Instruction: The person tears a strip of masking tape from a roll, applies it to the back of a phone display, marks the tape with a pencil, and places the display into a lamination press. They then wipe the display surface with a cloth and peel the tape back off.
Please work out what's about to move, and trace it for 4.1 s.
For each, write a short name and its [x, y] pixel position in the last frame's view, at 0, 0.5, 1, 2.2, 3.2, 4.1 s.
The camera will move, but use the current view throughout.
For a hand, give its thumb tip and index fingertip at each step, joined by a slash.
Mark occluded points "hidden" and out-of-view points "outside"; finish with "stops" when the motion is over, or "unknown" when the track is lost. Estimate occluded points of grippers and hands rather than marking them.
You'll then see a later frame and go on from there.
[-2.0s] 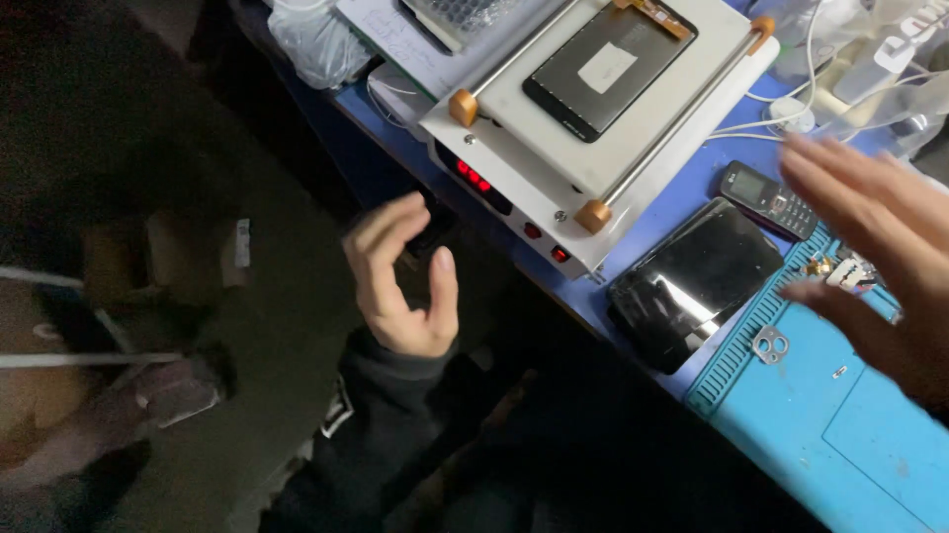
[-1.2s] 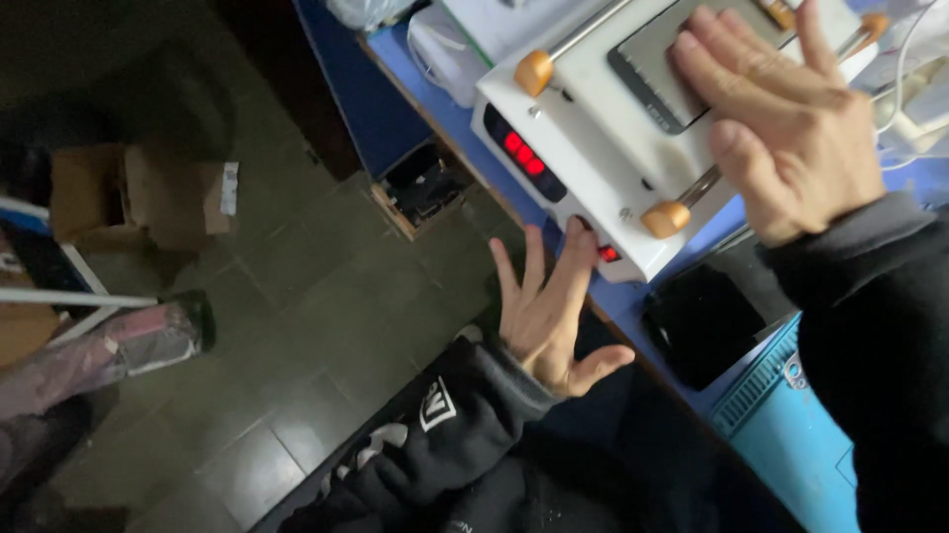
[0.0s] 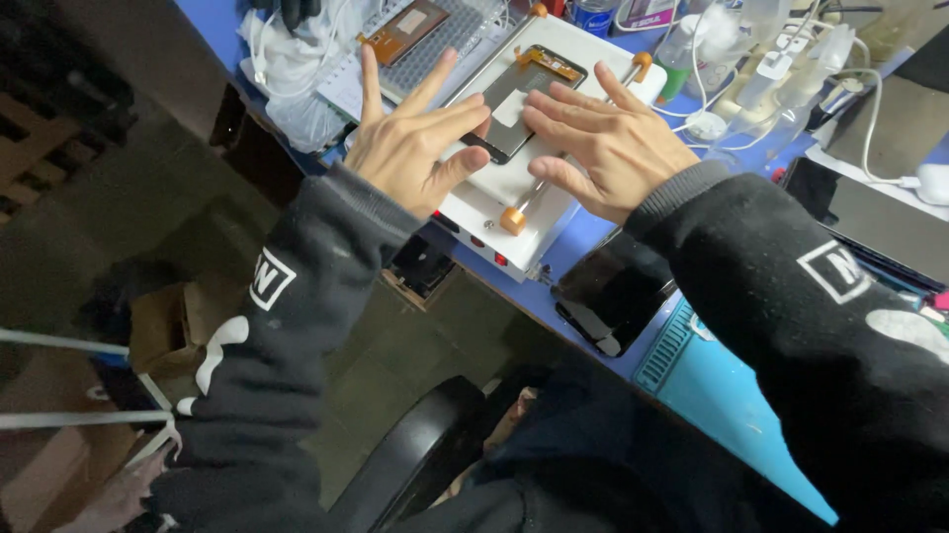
left hand: [484, 162]/[480, 120] [492, 174]/[476, 110] [485, 215]/[477, 122] [509, 226]/[481, 127] [471, 219]/[454, 137] [473, 223]/[460, 146]
right hand: [535, 175]/[526, 115] [555, 154]/[537, 112] [543, 152]/[536, 100] [575, 104]/[585, 65] [556, 170]/[531, 117] [574, 167]/[520, 110]

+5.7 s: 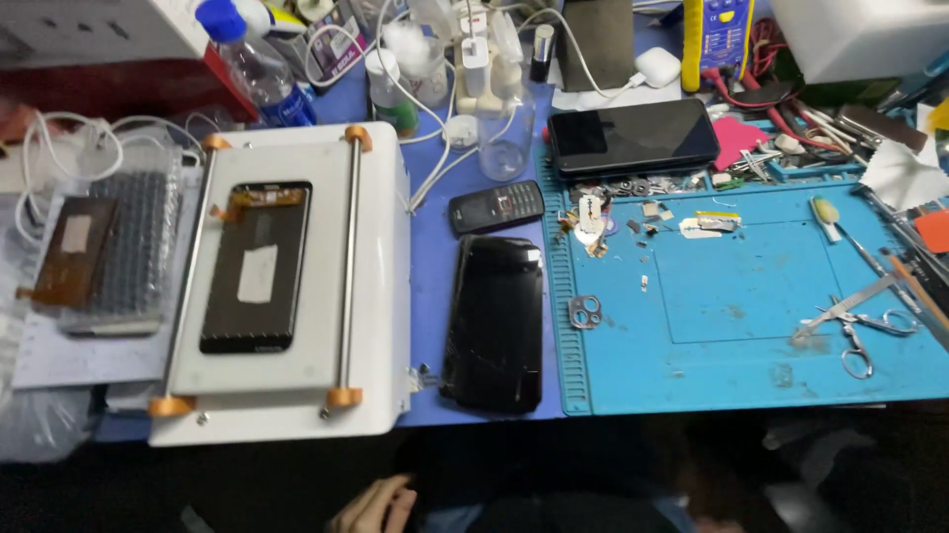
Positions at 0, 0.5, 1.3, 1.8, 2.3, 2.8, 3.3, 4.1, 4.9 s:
clear plastic spray bottle: [506, 116] [506, 116] [506, 116] [506, 116] [506, 116] [503, 55] [342, 522] hidden [479, 136]
left hand: [406, 503]/[403, 482] outside/[419, 528] outside outside outside outside outside outside outside

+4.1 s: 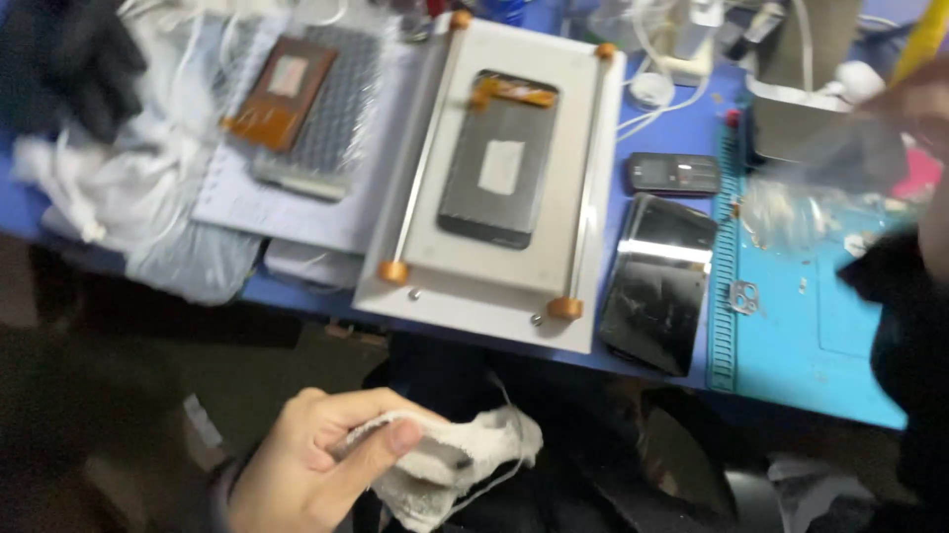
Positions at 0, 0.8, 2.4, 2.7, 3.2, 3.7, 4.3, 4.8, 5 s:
off-white cleaning cloth: [449, 459] [504, 404] [515, 370] [580, 460] [600, 350] [558, 288] [533, 250] [551, 259] [481, 233]
left hand: [415, 433]/[443, 438] [489, 381]/[474, 394] [459, 332]/[423, 395] [569, 394]/[573, 446] [572, 395]/[575, 414] [505, 370]/[508, 326] [491, 306]/[462, 243] [492, 300]/[442, 230] [489, 294]/[438, 225]

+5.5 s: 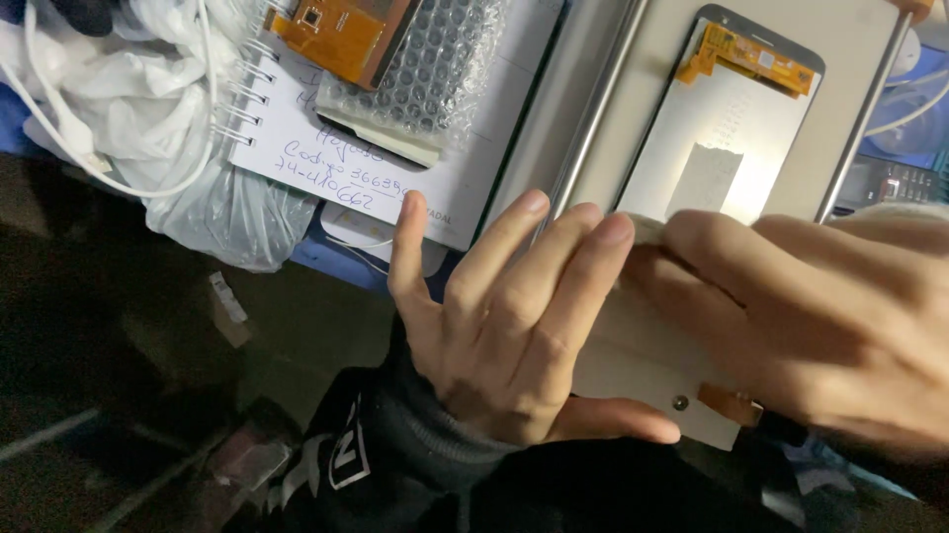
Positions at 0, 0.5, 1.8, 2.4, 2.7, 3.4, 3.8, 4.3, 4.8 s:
off-white cleaning cloth: [649, 234] [680, 259] [639, 256] [655, 281] [676, 286] [664, 278] [817, 324] [739, 310] [748, 292]
left hand: [703, 447]/[612, 240] [703, 450]/[619, 242] [698, 463]/[611, 237] [706, 463]/[616, 239] [714, 473]/[628, 244] [735, 495]/[638, 245] [722, 505]/[655, 249] [729, 502]/[646, 252] [721, 487]/[650, 247]
right hand: [726, 354]/[651, 251] [729, 355]/[667, 269] [692, 338]/[637, 276] [730, 360]/[656, 288] [745, 374]/[681, 302] [715, 340]/[652, 283] [812, 384]/[785, 344] [801, 366]/[734, 316] [823, 327]/[757, 286]

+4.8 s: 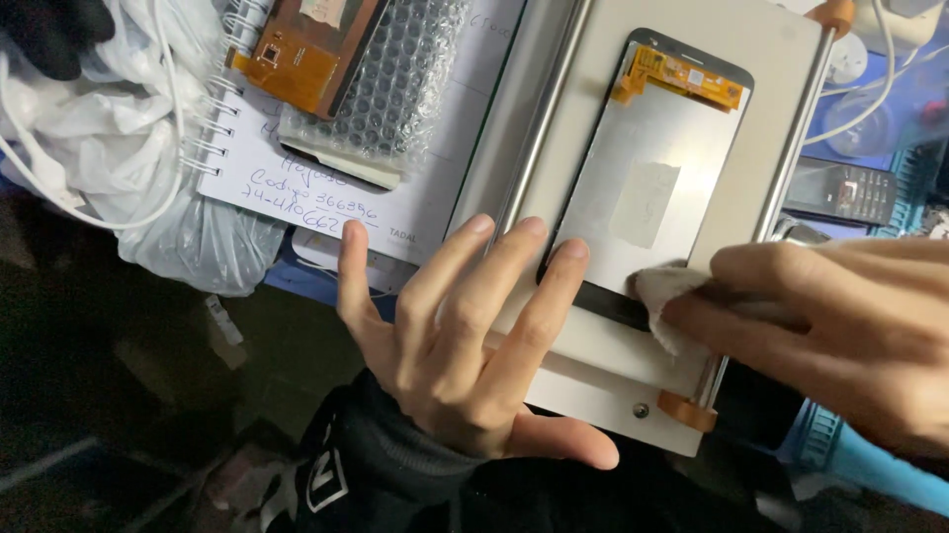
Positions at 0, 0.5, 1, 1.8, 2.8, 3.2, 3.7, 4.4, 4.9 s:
off-white cleaning cloth: [675, 295] [701, 175] [684, 255] [701, 159] [677, 140] [669, 131] [673, 127] [693, 146] [684, 155]
right hand: [739, 323]/[680, 289] [754, 234]/[707, 201] [740, 287]/[699, 259] [740, 189]/[707, 173] [714, 159]/[676, 142] [733, 154]/[674, 137] [718, 151]/[678, 132] [708, 174]/[683, 150] [702, 173]/[675, 154]

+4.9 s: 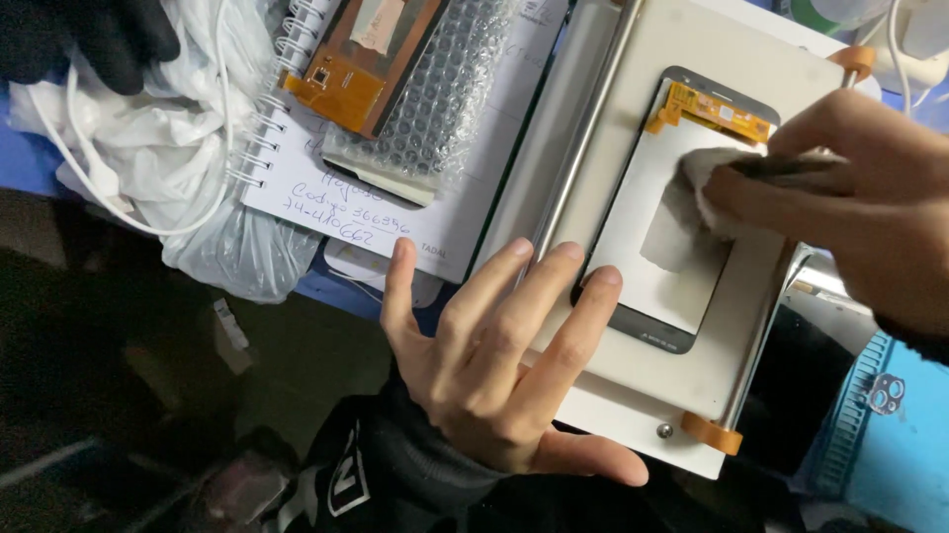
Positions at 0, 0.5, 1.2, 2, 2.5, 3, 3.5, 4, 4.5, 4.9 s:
off-white cleaning cloth: [719, 178] [714, 184] [691, 177] [696, 170] [755, 240] [719, 161] [745, 171] [746, 180] [726, 175] [716, 158]
right hand: [737, 196]/[710, 177] [742, 208]/[708, 189] [736, 199]/[701, 183] [764, 183]/[708, 181] [794, 251]/[762, 240] [768, 185]/[724, 167] [756, 191]/[734, 181] [802, 212]/[754, 200] [773, 199]/[720, 182] [779, 180]/[719, 163]

